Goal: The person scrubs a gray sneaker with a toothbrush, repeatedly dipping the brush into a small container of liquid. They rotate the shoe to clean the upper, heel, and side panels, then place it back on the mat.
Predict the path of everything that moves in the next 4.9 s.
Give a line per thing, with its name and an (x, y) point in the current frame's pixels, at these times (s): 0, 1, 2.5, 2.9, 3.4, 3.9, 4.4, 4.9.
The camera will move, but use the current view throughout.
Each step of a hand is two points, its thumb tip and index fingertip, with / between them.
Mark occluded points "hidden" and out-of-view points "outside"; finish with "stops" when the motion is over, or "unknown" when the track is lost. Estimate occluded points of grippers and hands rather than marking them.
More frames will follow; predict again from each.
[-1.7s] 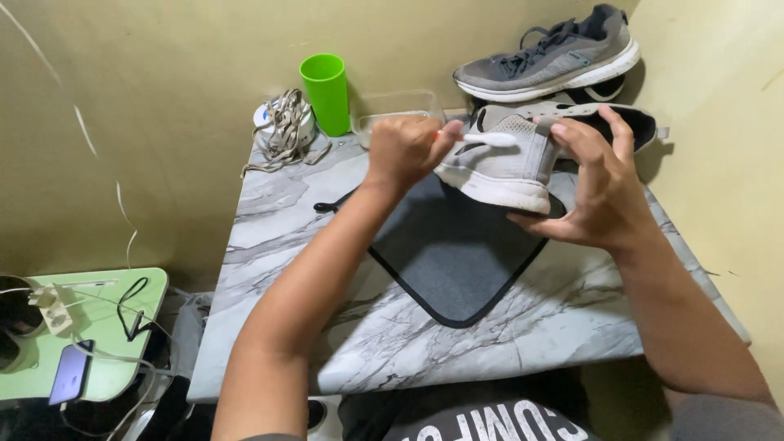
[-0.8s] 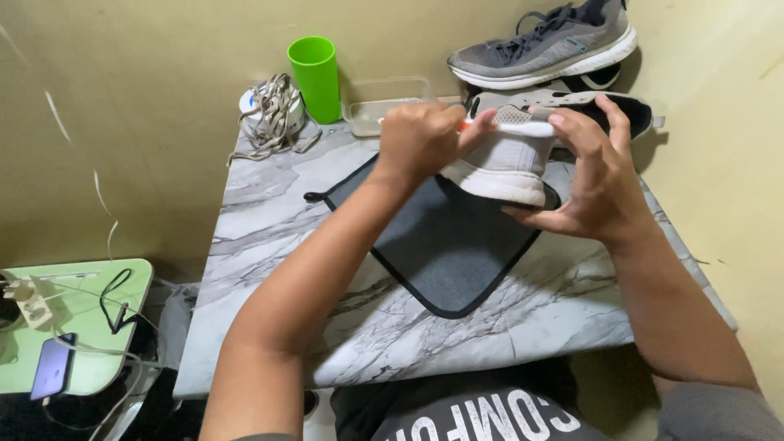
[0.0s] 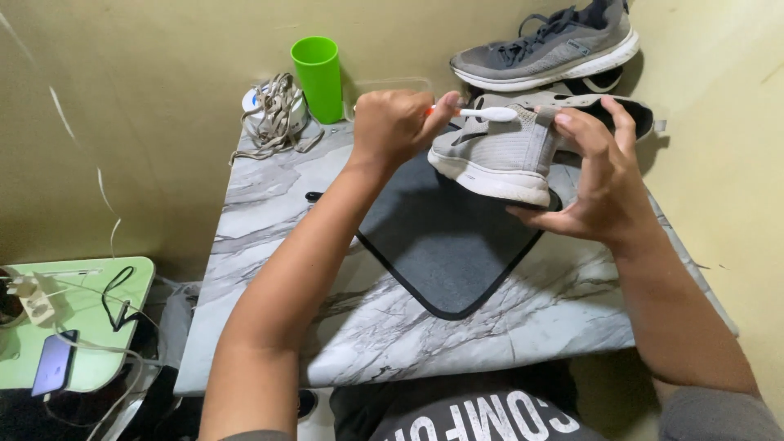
light gray sneaker with black swoosh: (496, 159) (498, 155) (509, 158) (488, 183) (493, 180) (497, 169) stops
white and orange toothbrush: (459, 111) (467, 107) (463, 102) (452, 103) (464, 121) (449, 102) (400, 62) (382, 83)
left hand: (455, 100)/(417, 130) (461, 99)/(419, 134) (430, 103)/(430, 97) (415, 86)/(413, 44) (454, 61)/(450, 85) (431, 46)/(428, 66) (358, 31)/(359, 46) (379, 65)/(385, 68)
right hand: (508, 214)/(563, 125) (509, 212)/(560, 124) (532, 208)/(605, 135) (523, 235)/(587, 166) (523, 232)/(588, 157) (526, 219)/(591, 145) (551, 220)/(597, 145) (553, 218)/(594, 146)

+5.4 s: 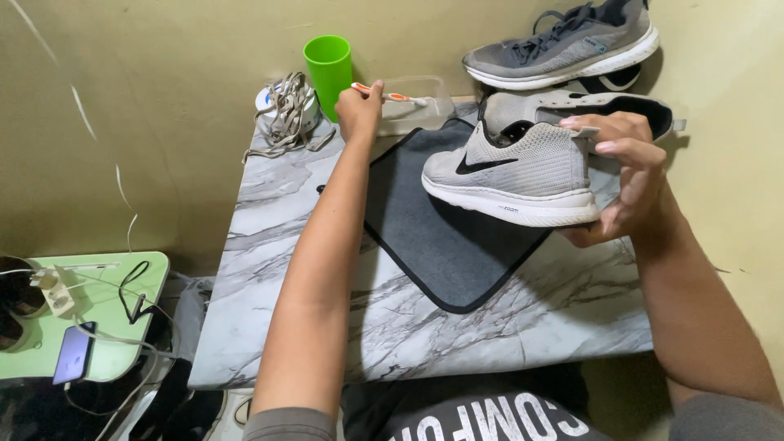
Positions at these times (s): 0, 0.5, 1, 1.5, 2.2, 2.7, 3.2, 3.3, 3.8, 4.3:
light gray sneaker with black swoosh: (512, 174) (519, 167) (527, 167) (528, 165) (536, 155) (536, 152) (528, 158) (529, 155) (509, 182) (474, 195)
white and orange toothbrush: (391, 96) (391, 98) (376, 93) (377, 84) (506, 111) (496, 98) (512, 115) (479, 105) (463, 120) (443, 132)
left hand: (379, 82)/(382, 100) (377, 81)/(378, 101) (357, 76)/(359, 104) (362, 72)/(364, 81) (483, 73)/(480, 88) (471, 65)/(467, 77) (493, 78)/(486, 89) (460, 71)/(459, 81) (451, 81)/(446, 95) (439, 89)/(423, 99)
right hand: (558, 223)/(603, 152) (574, 219)/(617, 143) (598, 212)/(625, 138) (594, 206)/(622, 142) (599, 198)/(631, 124) (594, 193)/(635, 123) (587, 204)/(623, 131) (585, 202)/(628, 131) (539, 265)/(571, 130) (489, 259)/(552, 176)

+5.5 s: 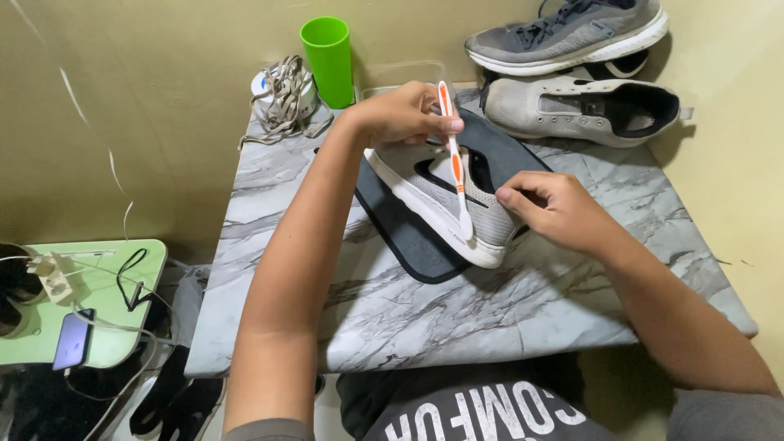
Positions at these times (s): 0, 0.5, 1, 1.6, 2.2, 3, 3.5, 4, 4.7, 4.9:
white and orange toothbrush: (456, 163) (469, 166) (469, 167) (457, 144) (456, 137) (450, 131) (473, 153) (471, 145) (481, 170) (451, 126)
left hand: (461, 130)/(457, 128) (474, 134)/(462, 144) (478, 136)/(461, 150) (463, 112)/(459, 101) (463, 103)/(453, 100) (454, 96)/(443, 98) (480, 122)/(464, 121) (477, 113)/(460, 111) (490, 142)/(478, 127) (458, 95)/(443, 88)
right hand: (500, 191)/(497, 206) (500, 199)/(493, 165) (497, 198)/(476, 173) (496, 202)/(474, 174) (497, 204)/(475, 174) (498, 200)/(476, 170) (496, 200)/(482, 165) (496, 201)/(485, 163) stops

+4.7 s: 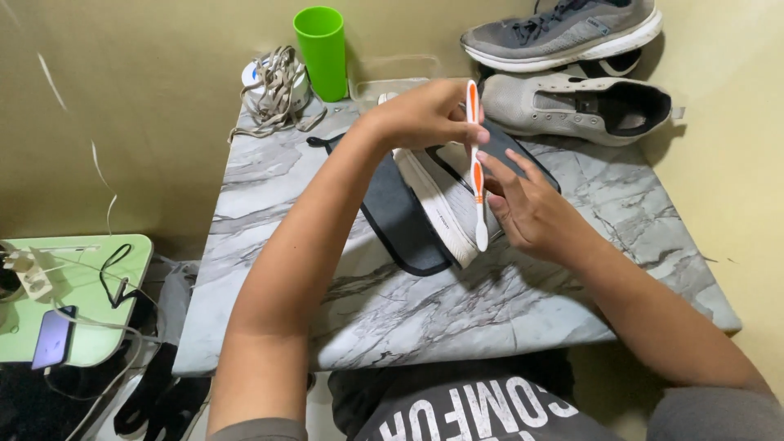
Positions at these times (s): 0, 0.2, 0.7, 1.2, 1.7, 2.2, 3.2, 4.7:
white and orange toothbrush: (477, 168) (447, 123) (432, 132) (449, 147) (465, 162) (477, 157) (514, 146) (492, 146)
left hand: (486, 140)/(474, 124) (455, 93)/(440, 85) (434, 100)/(425, 97) (452, 116)/(446, 105) (471, 132)/(457, 128) (483, 122)/(479, 110) (452, 187)/(461, 147) (454, 190)/(471, 144)
right hand: (492, 199)/(483, 159) (494, 200)/(484, 158) (493, 200)/(484, 157) (492, 199)/(482, 156) (491, 201)/(482, 157) (492, 194)/(482, 154) (507, 147)/(505, 159) (488, 135)/(484, 131)

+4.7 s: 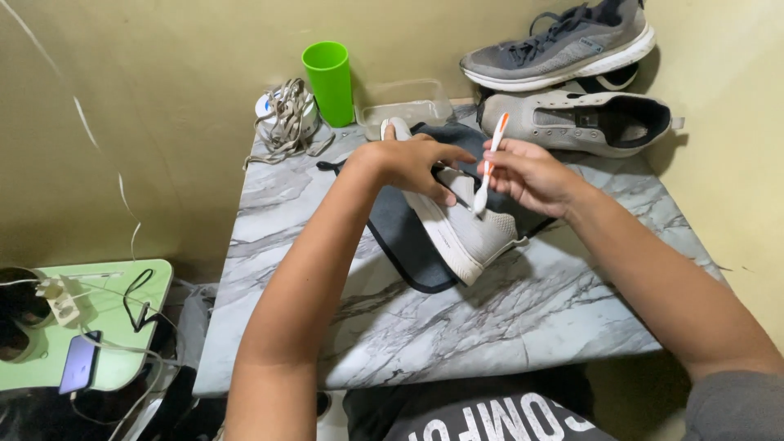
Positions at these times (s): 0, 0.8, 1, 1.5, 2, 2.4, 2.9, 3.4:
white and orange toothbrush: (491, 163) (509, 143) (509, 144) (511, 143) (517, 139) (509, 151) (536, 111) (456, 67)
left hand: (455, 208)/(470, 163) (466, 191)/(470, 151) (464, 178)/(460, 152) (478, 164)/(471, 155) (482, 156)/(484, 150) (482, 157)/(482, 152) (481, 156)/(478, 155) (474, 160)/(468, 160)
right hand: (487, 153)/(483, 149) (505, 138)/(513, 127) (509, 135)/(515, 129) (509, 135)/(513, 131) (515, 133)/(519, 126) (505, 143)/(507, 136) (543, 93)/(536, 97) (454, 61)/(454, 71)

